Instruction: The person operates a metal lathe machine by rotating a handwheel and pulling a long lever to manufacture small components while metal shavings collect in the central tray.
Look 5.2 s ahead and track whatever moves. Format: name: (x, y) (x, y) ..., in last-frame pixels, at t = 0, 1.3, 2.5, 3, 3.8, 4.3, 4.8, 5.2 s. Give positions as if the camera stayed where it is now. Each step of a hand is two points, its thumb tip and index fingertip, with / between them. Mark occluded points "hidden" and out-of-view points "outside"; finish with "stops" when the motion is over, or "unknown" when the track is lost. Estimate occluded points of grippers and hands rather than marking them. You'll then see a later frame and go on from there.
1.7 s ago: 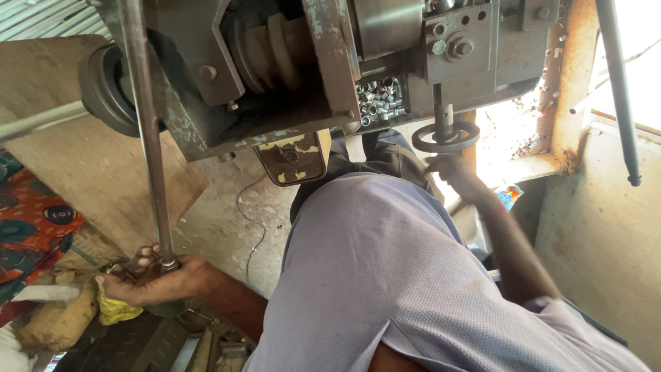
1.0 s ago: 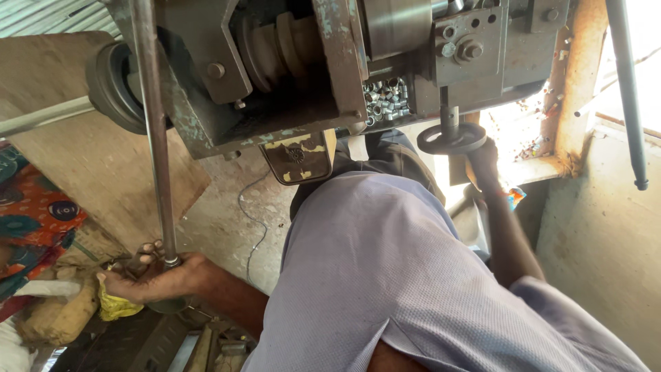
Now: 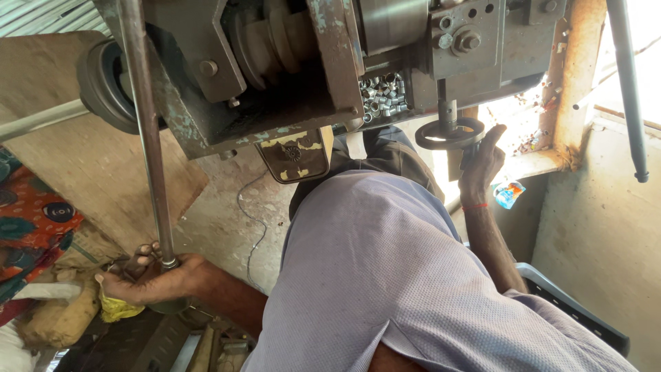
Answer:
left hand: (103, 282)/(119, 262) (101, 280)/(119, 263) (103, 284)/(117, 264) (117, 285)/(131, 267) (102, 282)/(119, 269) (102, 283)/(123, 266) (104, 283)/(120, 264) (110, 283)/(123, 262)
right hand: (507, 129)/(473, 155) (457, 136)/(450, 126) (422, 143)/(422, 141) (426, 133)/(434, 110) (434, 147)/(440, 150) (500, 131)/(468, 155) (411, 135)/(415, 135) (422, 149)/(422, 150)

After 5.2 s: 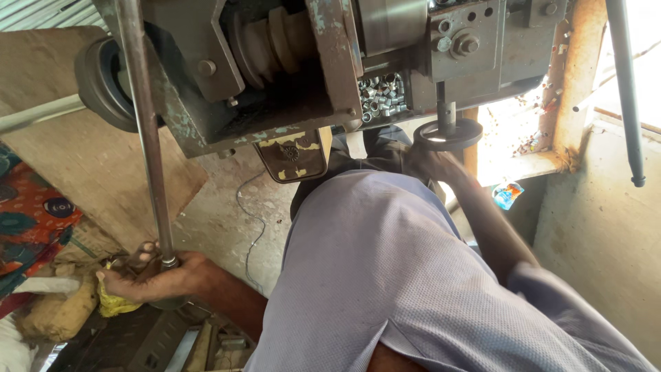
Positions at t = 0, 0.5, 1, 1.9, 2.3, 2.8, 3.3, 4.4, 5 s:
left hand: (108, 280)/(121, 259) (111, 282)/(117, 259) (105, 280)/(125, 260) (134, 262)/(102, 264) (131, 278)/(128, 256) (109, 280)/(113, 257) (107, 281)/(116, 260) (104, 280)/(115, 258) (115, 287)/(118, 259)
right hand: (421, 149)/(421, 150) (439, 146)/(430, 142) (480, 136)/(457, 132) (452, 132)/(447, 138) (435, 129)/(431, 125) (455, 136)/(447, 130) (490, 134)/(463, 131) (419, 156)/(423, 155) (451, 140)/(446, 124)

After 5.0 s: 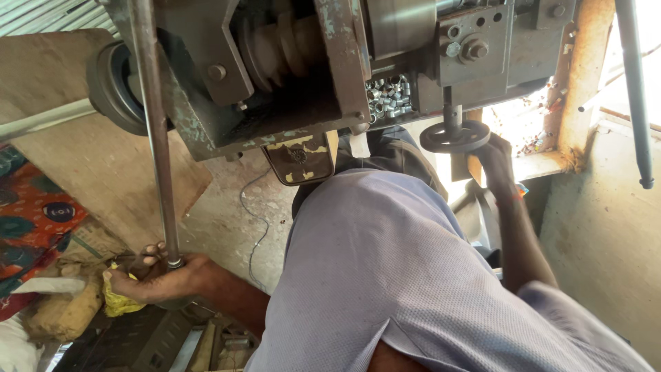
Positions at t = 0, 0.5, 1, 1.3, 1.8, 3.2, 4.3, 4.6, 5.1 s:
left hand: (124, 288)/(126, 260) (115, 283)/(126, 262) (113, 281)/(124, 260) (118, 285)/(117, 263) (129, 285)/(135, 264) (113, 284)/(122, 262) (116, 285)/(123, 264) (113, 281)/(127, 262) (115, 286)/(125, 263)
right hand: (456, 141)/(451, 126) (495, 138)/(466, 132) (507, 136)/(469, 160) (421, 138)/(424, 140) (447, 134)/(441, 126) (510, 135)/(472, 159) (426, 141)/(429, 136) (460, 132)/(457, 123) (499, 137)/(467, 133)

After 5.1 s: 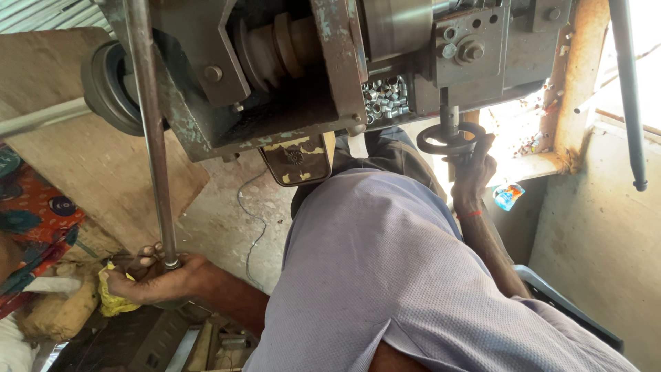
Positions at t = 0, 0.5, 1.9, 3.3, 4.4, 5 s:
left hand: (111, 286)/(121, 263) (125, 285)/(112, 262) (113, 282)/(115, 259) (148, 257)/(116, 266) (111, 281)/(116, 263) (117, 285)/(114, 263)
right hand: (495, 138)/(463, 134) (484, 137)/(459, 153) (429, 145)/(429, 140) (463, 142)/(454, 148) (451, 142)/(435, 152) (501, 138)/(469, 161)

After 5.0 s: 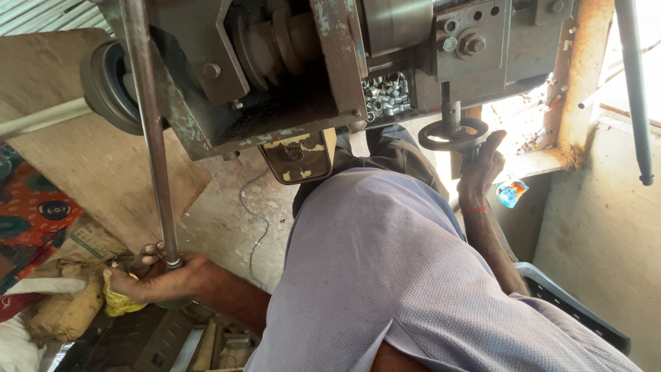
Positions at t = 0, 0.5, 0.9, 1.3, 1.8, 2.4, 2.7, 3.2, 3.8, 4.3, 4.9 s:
left hand: (120, 285)/(116, 263) (118, 288)/(116, 265) (115, 284)/(127, 265) (104, 285)/(117, 267) (108, 281)/(125, 264) (111, 284)/(124, 264) (112, 283)/(125, 262) (111, 280)/(125, 260) (135, 277)/(114, 262) (113, 283)/(121, 264) (113, 283)/(119, 262)
right hand: (504, 133)/(471, 157) (418, 136)/(418, 138) (430, 145)/(428, 143) (422, 144)/(423, 137) (440, 142)/(429, 152) (508, 131)/(474, 154) (440, 137)/(437, 137) (427, 152)/(424, 148) (459, 140)/(449, 130) (488, 136)/(460, 135) (463, 135)/(447, 147)

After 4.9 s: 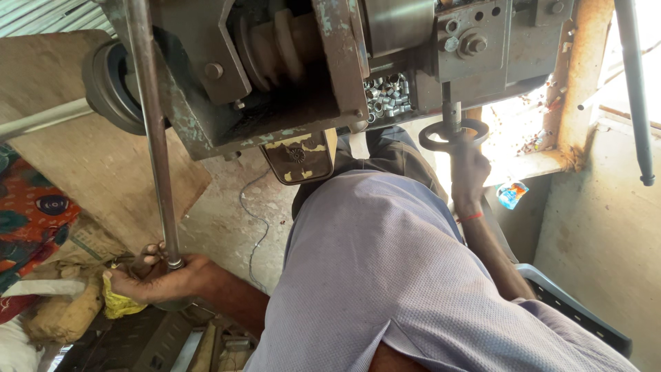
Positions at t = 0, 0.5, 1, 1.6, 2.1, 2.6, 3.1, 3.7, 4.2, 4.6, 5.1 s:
right hand: (464, 136)/(447, 148) (453, 141)/(431, 142) (422, 145)/(425, 147) (467, 139)/(460, 131) (511, 133)/(478, 157) (454, 133)/(452, 138) (433, 131)/(442, 125) (422, 147)/(424, 138) (500, 134)/(464, 154) (475, 138)/(455, 141) (446, 156)/(434, 157)

